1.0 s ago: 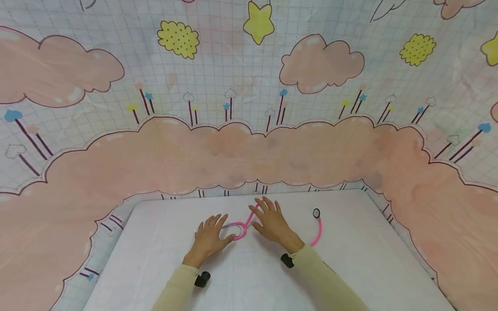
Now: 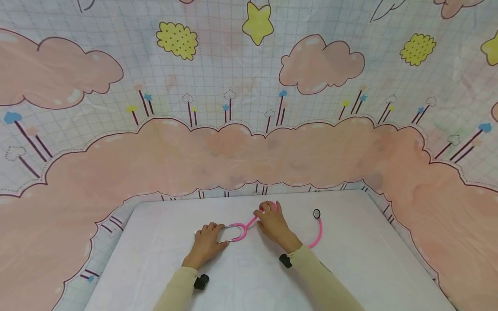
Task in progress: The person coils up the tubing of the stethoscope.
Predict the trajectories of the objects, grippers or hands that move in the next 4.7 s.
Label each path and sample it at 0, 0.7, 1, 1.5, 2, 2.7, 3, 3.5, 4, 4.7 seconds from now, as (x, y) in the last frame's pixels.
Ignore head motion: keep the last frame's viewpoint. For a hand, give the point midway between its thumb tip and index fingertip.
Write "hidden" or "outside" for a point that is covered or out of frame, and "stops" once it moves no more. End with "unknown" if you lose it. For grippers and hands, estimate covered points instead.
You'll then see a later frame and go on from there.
pink stethoscope: (249, 225) (248, 223) (248, 220) (249, 217) (251, 215) (252, 218) (253, 216) (258, 227) (263, 236) (265, 241)
left hand: (221, 234) (220, 237) (220, 238) (220, 233) (221, 230) (219, 231) (220, 230) (227, 238) (234, 244) (246, 251)
right hand: (251, 218) (252, 218) (251, 215) (254, 212) (260, 213) (269, 220) (274, 217) (274, 218) (266, 216) (254, 218)

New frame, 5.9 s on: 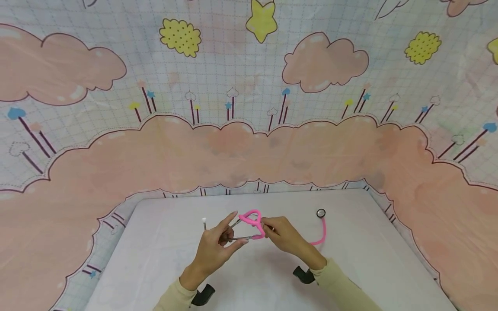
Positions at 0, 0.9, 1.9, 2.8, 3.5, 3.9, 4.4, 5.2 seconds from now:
pink stethoscope: (254, 222) (232, 208) (231, 211) (249, 225) (262, 234) (267, 239) (271, 238) (268, 235)
left hand: (238, 228) (218, 211) (218, 213) (236, 227) (248, 237) (253, 242) (255, 240) (253, 236)
right hand: (255, 229) (258, 241) (264, 242) (264, 225) (262, 213) (259, 211) (259, 216) (253, 227)

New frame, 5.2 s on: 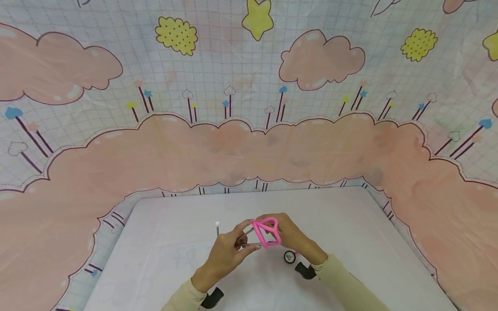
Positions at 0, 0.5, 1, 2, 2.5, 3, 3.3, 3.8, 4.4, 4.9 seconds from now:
pink stethoscope: (265, 232) (253, 221) (241, 211) (236, 209) (240, 212) (245, 215) (245, 216) (251, 224) (258, 233) (261, 239)
left hand: (251, 234) (241, 225) (229, 214) (223, 212) (228, 216) (232, 219) (233, 219) (238, 225) (246, 233) (250, 238)
right hand: (251, 225) (252, 228) (252, 229) (257, 240) (258, 246) (255, 249) (252, 254) (256, 241) (256, 229) (257, 227)

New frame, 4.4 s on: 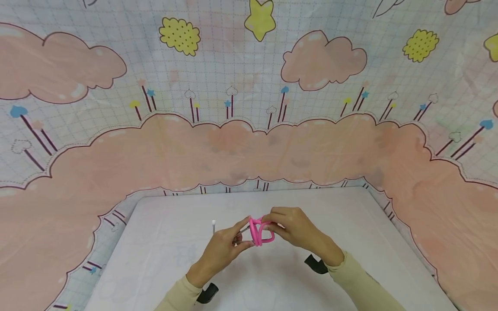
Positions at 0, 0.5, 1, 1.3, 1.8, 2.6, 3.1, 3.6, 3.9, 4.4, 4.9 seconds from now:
pink stethoscope: (259, 232) (262, 238) (263, 243) (262, 244) (259, 231) (249, 213) (243, 209) (244, 212) (244, 215) stops
left hand: (247, 232) (251, 237) (251, 242) (251, 243) (247, 233) (237, 215) (232, 212) (233, 215) stops
right hand: (257, 228) (258, 227) (256, 227) (256, 225) (253, 217) (251, 223) (249, 227) (250, 232) (251, 234) stops

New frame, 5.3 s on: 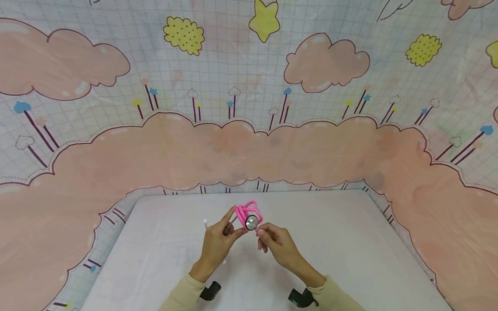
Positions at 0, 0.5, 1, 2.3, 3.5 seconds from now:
pink stethoscope: (247, 217) (249, 217) (251, 218) (254, 225) (253, 224)
left hand: (236, 219) (237, 220) (240, 222) (244, 229) (237, 230)
right hand: (251, 234) (254, 234) (255, 229) (256, 224) (255, 218)

